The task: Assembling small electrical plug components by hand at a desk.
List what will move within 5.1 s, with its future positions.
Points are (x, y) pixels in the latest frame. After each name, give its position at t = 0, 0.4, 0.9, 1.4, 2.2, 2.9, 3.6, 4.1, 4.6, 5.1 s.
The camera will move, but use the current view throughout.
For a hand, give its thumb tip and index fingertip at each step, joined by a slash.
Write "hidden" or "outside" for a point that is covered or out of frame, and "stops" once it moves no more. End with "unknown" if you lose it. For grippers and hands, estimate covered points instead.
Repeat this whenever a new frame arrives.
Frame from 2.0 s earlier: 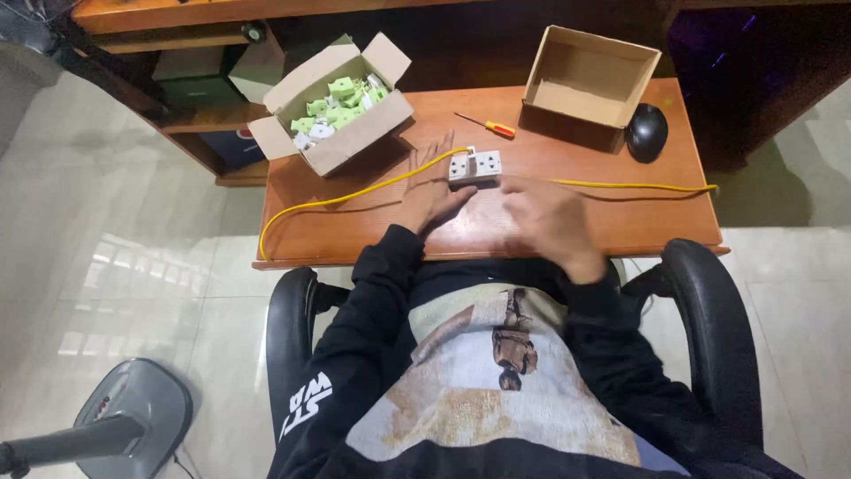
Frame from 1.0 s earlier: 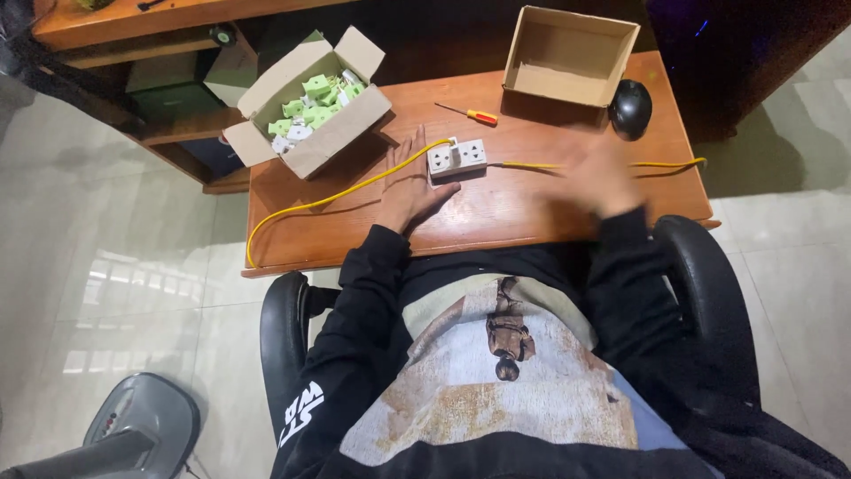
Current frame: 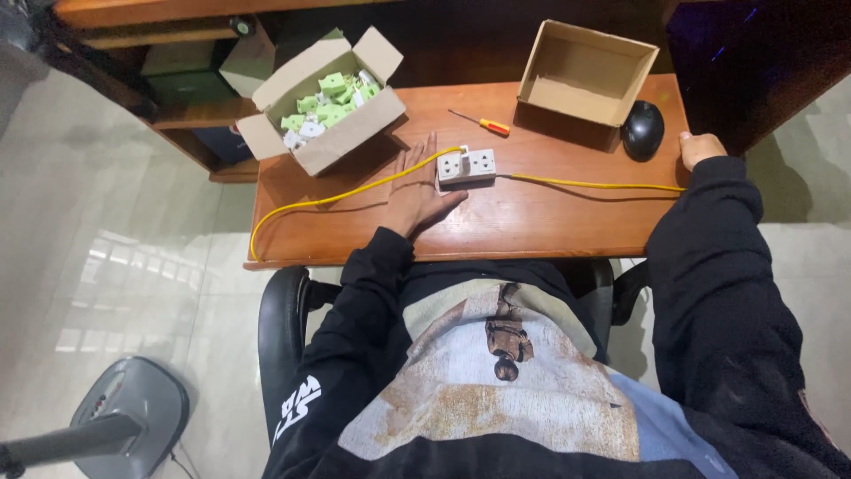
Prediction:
left hand: (466, 193)/(435, 134) (465, 193)/(434, 134) (466, 198)/(444, 128) (464, 193)/(448, 158) stops
right hand: (680, 129)/(695, 148) (694, 71)/(722, 35) (468, 184)/(475, 139) (470, 185)/(477, 143) (473, 186)/(478, 149) (472, 187)/(478, 146) stops

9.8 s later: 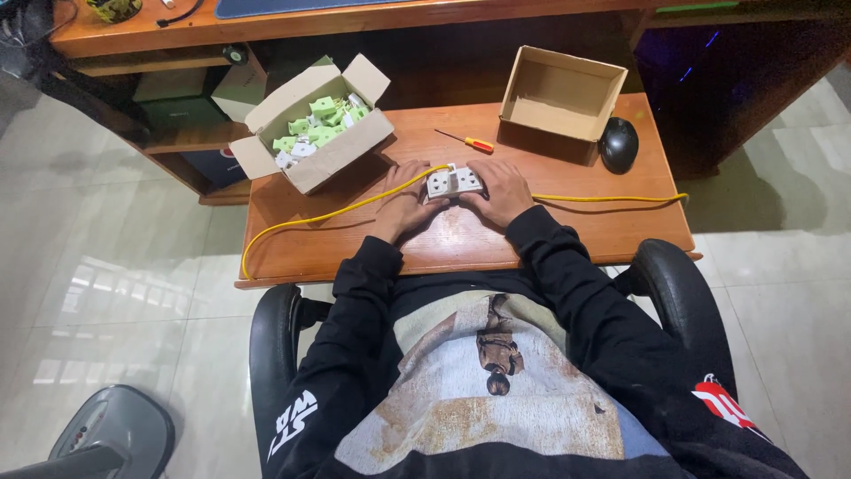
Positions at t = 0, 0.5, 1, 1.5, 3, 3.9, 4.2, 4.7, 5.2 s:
left hand: (449, 207)/(436, 177) (446, 207)/(434, 178) (449, 207)/(433, 177) (448, 206)/(434, 176) (447, 206)/(434, 175) (447, 206)/(434, 175) (448, 205)/(435, 173) (450, 193)/(442, 168) (458, 180)/(453, 168)

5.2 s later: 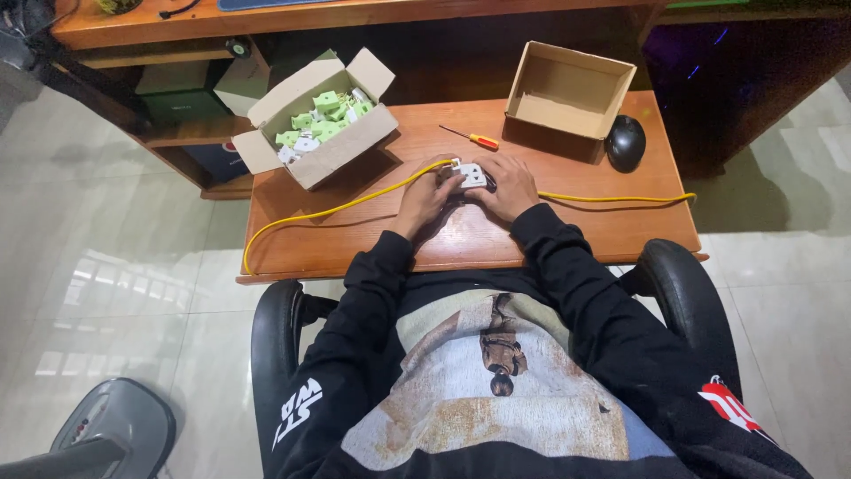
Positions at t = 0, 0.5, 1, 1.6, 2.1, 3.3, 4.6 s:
white power strip with yellow cord: (464, 177) (465, 176) (470, 177) (500, 192) (529, 158) (546, 150) (546, 150)
white plug with yellow cord: (456, 168) (457, 167) (464, 158) (430, 163) (447, 167) (435, 161) (436, 158)
red and yellow screwdriver: (475, 137) (475, 137) (475, 137) (475, 137) (475, 137) (475, 137) (477, 173)
left hand: (463, 176)/(458, 164) (462, 171)/(456, 167) (479, 163)/(472, 148) (429, 164)/(430, 165) (446, 171)/(445, 172) (442, 173)/(436, 156) (441, 170)/(432, 160)
right hand: (464, 194)/(472, 162) (465, 195)/(475, 164) (466, 194)/(476, 163) (503, 211)/(521, 183) (521, 178)/(548, 144) (456, 171)/(457, 133) (494, 160)/(484, 159)

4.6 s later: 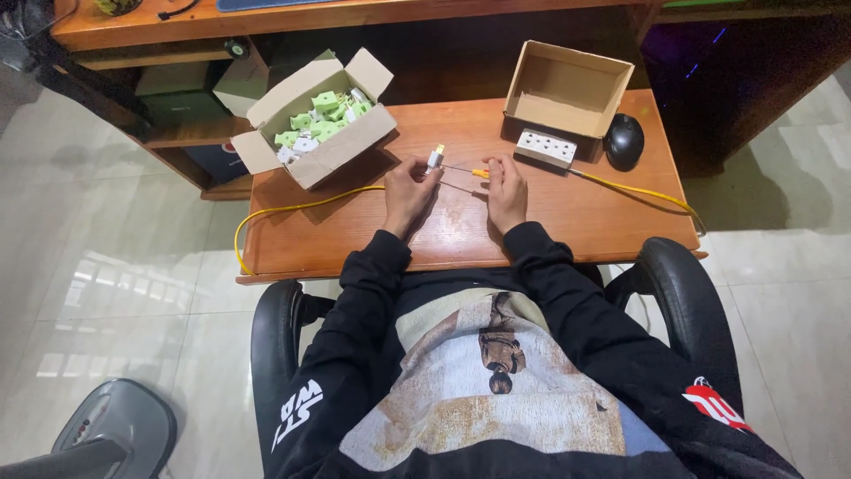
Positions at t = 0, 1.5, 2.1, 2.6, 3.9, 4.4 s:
right hand: (493, 159)/(483, 158) (477, 171)/(478, 142) (485, 169)/(478, 146) (484, 164)/(472, 150) (476, 171)/(472, 165) (490, 163)/(481, 161)

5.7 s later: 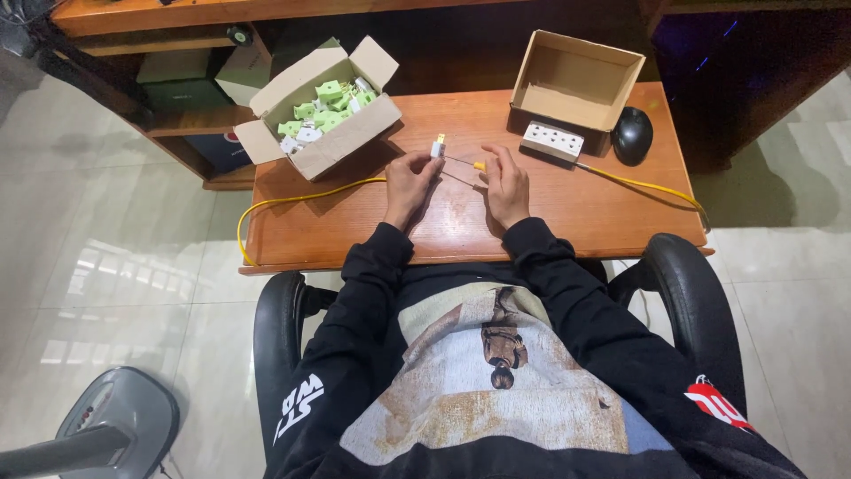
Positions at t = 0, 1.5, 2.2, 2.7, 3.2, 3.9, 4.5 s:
white plug with yellow cord: (437, 149) (439, 147) (438, 147) (441, 148) (457, 148) (456, 152) (460, 156)
red and yellow screwdriver: (477, 165) (476, 162) (478, 160) (480, 161) (500, 159) (504, 158) (480, 172)
left hand: (441, 159)/(437, 150) (444, 158)/(438, 146) (442, 156)/(438, 146) (444, 156)/(442, 146) (455, 163)/(453, 145) (459, 167)/(453, 146) (464, 165)/(454, 147)
right hand: (489, 156)/(480, 143) (484, 158)/(475, 150) (482, 163)/(480, 140) (482, 161)/(480, 143) (499, 162)/(497, 153) (510, 155)/(507, 156) (477, 180)/(481, 170)

